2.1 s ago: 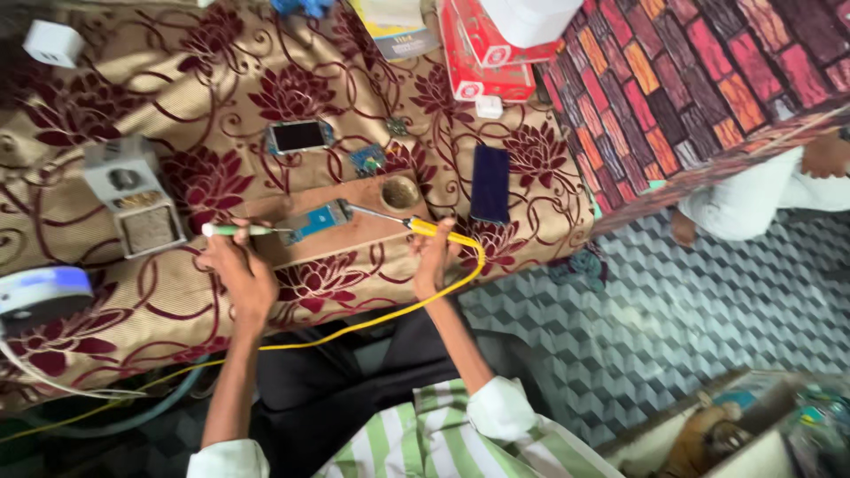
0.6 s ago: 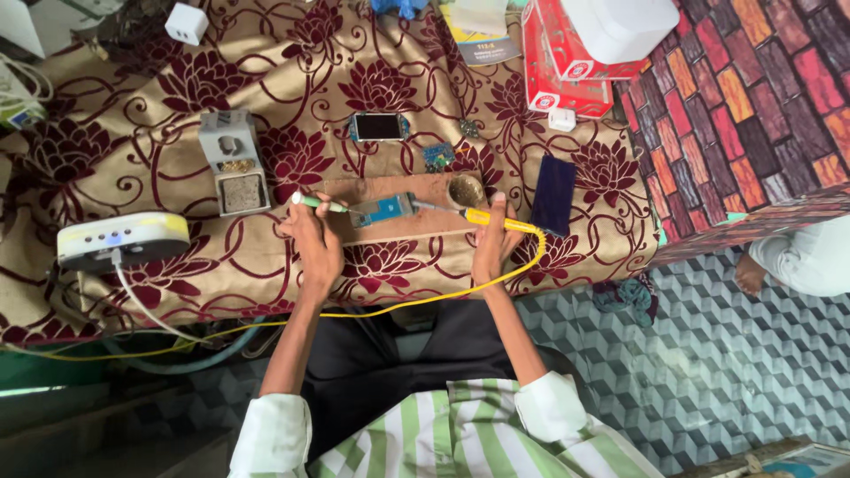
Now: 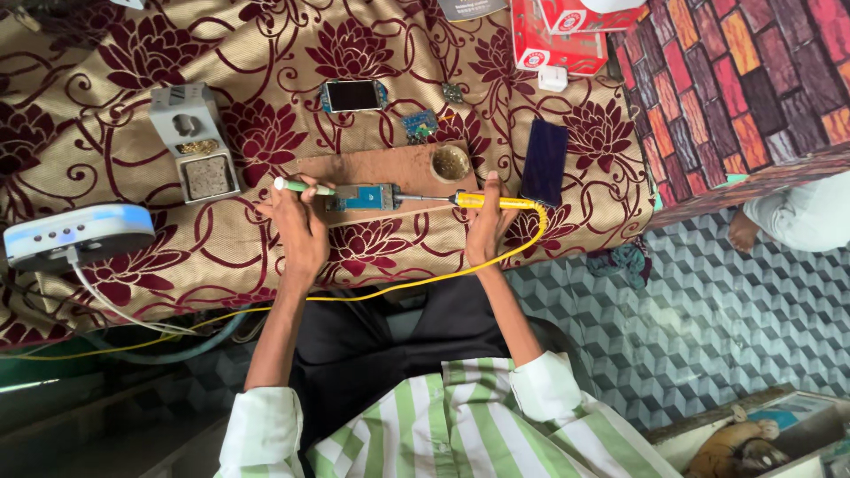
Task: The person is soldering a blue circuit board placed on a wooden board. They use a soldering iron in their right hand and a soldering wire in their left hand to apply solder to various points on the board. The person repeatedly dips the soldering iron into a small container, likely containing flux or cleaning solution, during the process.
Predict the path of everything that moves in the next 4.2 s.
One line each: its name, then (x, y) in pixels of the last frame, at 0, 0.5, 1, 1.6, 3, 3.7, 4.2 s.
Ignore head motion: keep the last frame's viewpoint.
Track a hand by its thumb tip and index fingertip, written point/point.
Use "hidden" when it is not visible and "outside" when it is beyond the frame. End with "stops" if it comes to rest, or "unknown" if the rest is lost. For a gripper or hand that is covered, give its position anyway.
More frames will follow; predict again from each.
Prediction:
yellow soldering iron: (469, 200) (455, 196) (433, 201) (427, 202) (455, 212) (448, 210) (468, 199)
green screwdriver with white cap: (307, 189) (283, 195) hidden hidden (278, 189) (303, 184) (303, 197)
left hand: (309, 197)/(313, 189) (275, 192)/(285, 188) (302, 367)/(303, 339) (284, 434)/(276, 399) (282, 185)/(295, 183) (305, 182)/(318, 185) (306, 197)/(309, 183)
right hand: (498, 179)/(493, 185) (472, 162)/(462, 183) (446, 172)/(446, 203) (428, 179)/(442, 212) (448, 184)/(459, 211) (451, 183)/(464, 213) (486, 187)/(485, 216)

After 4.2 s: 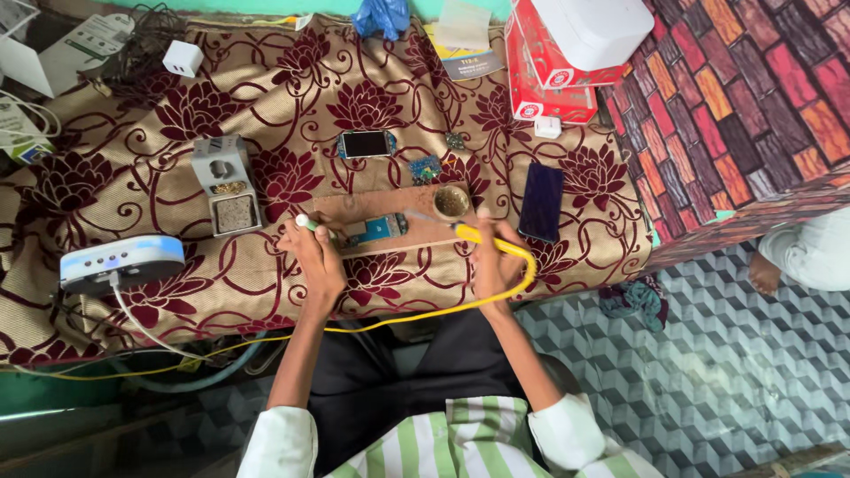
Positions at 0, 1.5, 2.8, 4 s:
yellow soldering iron: (469, 232) (469, 271) (487, 295) (457, 292)
green screwdriver with white cap: (319, 230) (331, 224) (363, 212) (357, 212)
long blue circuit board: (376, 230) (379, 208) (386, 210) (385, 214)
left hand: (321, 229)/(325, 218) (335, 224)/(346, 218) (362, 214)/(373, 216) (357, 215)/(366, 218)
right hand: (485, 221)/(485, 248) (492, 268)/(478, 264) (503, 312)/(498, 293) (460, 301)/(464, 287)

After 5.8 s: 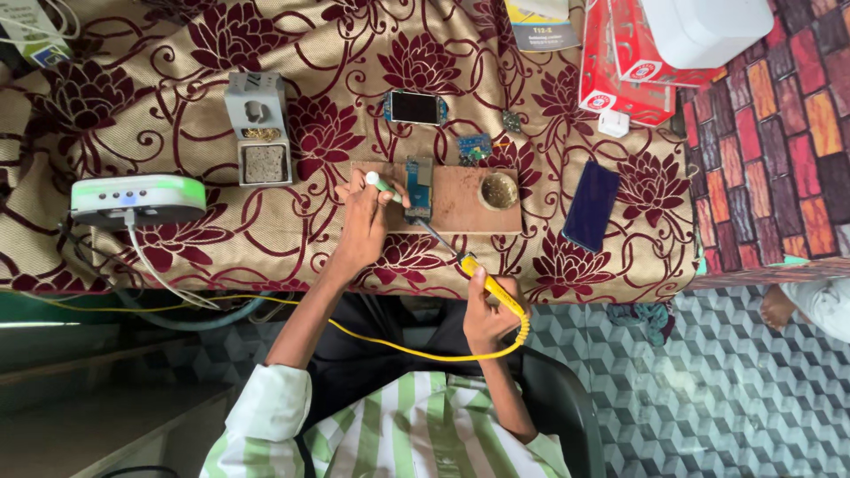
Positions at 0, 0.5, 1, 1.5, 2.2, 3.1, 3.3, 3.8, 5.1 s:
yellow soldering iron: (473, 268) (566, 246) (536, 235) (549, 258) (491, 260) (469, 256) (467, 255) (469, 259) (486, 258)
left hand: (389, 193)/(395, 202) (383, 196)/(390, 193) (385, 189)/(401, 201) (382, 194)/(397, 202) (385, 197)/(395, 197) (378, 200)/(390, 199) (382, 208)/(393, 199) (380, 216)/(399, 203) (382, 207)/(398, 202)
right hand: (480, 269)/(487, 284) (579, 257)/(568, 262) (545, 242)/(543, 243) (572, 264)/(553, 275) (509, 264)/(502, 265) (475, 255)/(483, 261) (473, 254)/(482, 262) (485, 252)/(494, 282) (512, 254)/(502, 274)

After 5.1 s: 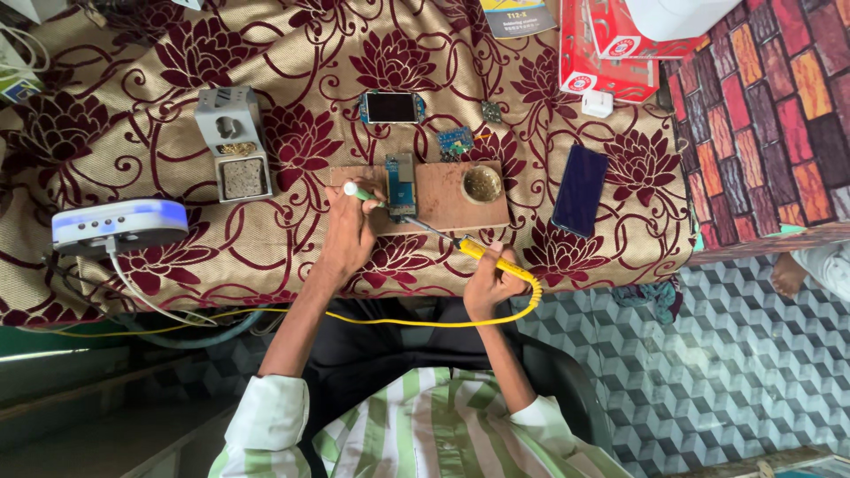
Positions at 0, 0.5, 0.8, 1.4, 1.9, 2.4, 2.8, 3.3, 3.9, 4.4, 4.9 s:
yellow soldering iron: (471, 248) (465, 253) (522, 251) (530, 229) (521, 256) (494, 249) (491, 245) (479, 222) (430, 192) (453, 193) (461, 199)
right hand: (497, 243)/(488, 263) (489, 249)/(487, 274) (551, 252)/(536, 276) (548, 226)/(535, 244) (546, 252)/(535, 265) (515, 247)/(506, 266) (511, 240)/(509, 261) (499, 211)/(506, 235) (422, 182)/(437, 167) (452, 183)/(470, 170) (465, 185)/(476, 193)

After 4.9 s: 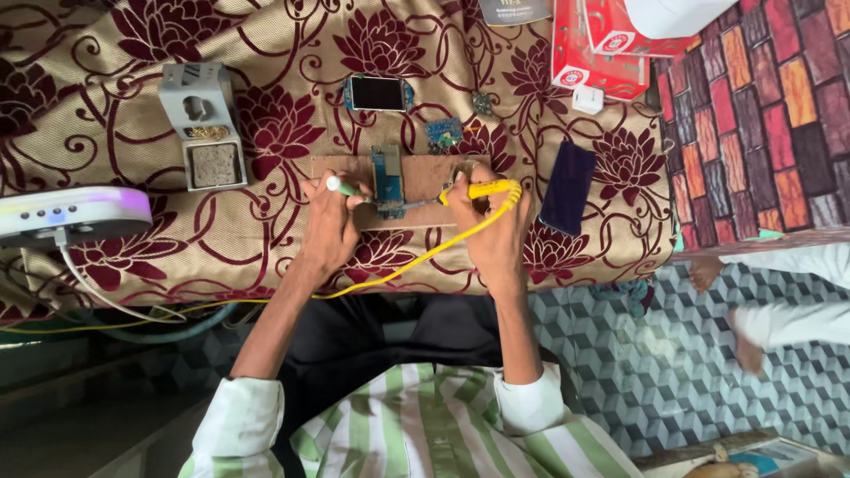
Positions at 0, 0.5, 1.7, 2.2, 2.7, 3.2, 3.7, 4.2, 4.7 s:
yellow soldering iron: (454, 195) (461, 221) (508, 233) (489, 246) (482, 242) (481, 238) (454, 204) (441, 189) (442, 192)
right hand: (459, 180)/(469, 189) (478, 214)/(481, 239) (529, 241)/(516, 246) (514, 240)/(499, 256) (506, 239)/(494, 244) (504, 230)/(491, 244) (468, 188)/(477, 213) (452, 167)/(464, 192) (452, 169)/(463, 193)

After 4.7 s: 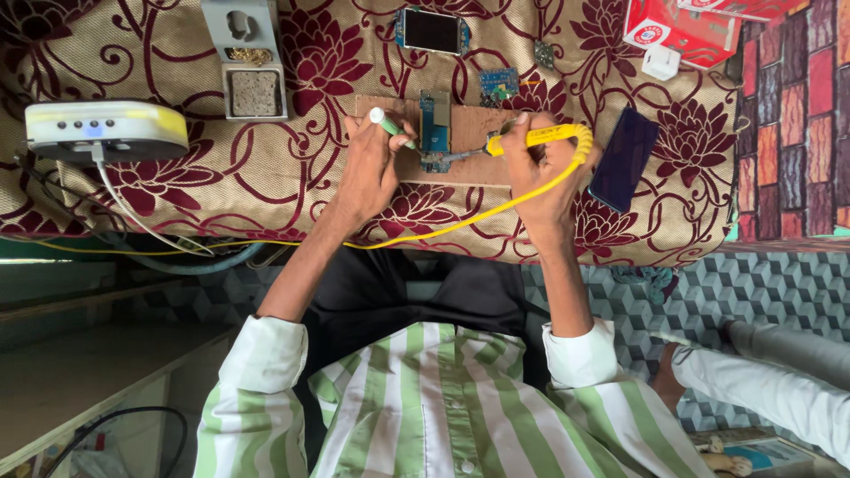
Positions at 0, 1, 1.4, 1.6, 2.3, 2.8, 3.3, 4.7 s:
yellow soldering iron: (501, 145) (494, 218) (535, 229) (574, 241) (548, 194) (557, 242) (514, 227) (515, 194)
green screwdriver with white cap: (393, 127) (389, 117) (380, 117) (379, 115) (386, 120) stops
left hand: (395, 135)/(404, 135) (391, 127)/(402, 129) (378, 127)/(392, 123) (386, 124)/(396, 122) stops
right hand: (517, 119)/(524, 148) (496, 226)/(510, 231) (533, 252)/(550, 233) (574, 263)/(588, 243) (554, 210)/(562, 190) (591, 247)/(568, 248) (538, 232)/(520, 233) (539, 187)/(535, 215)

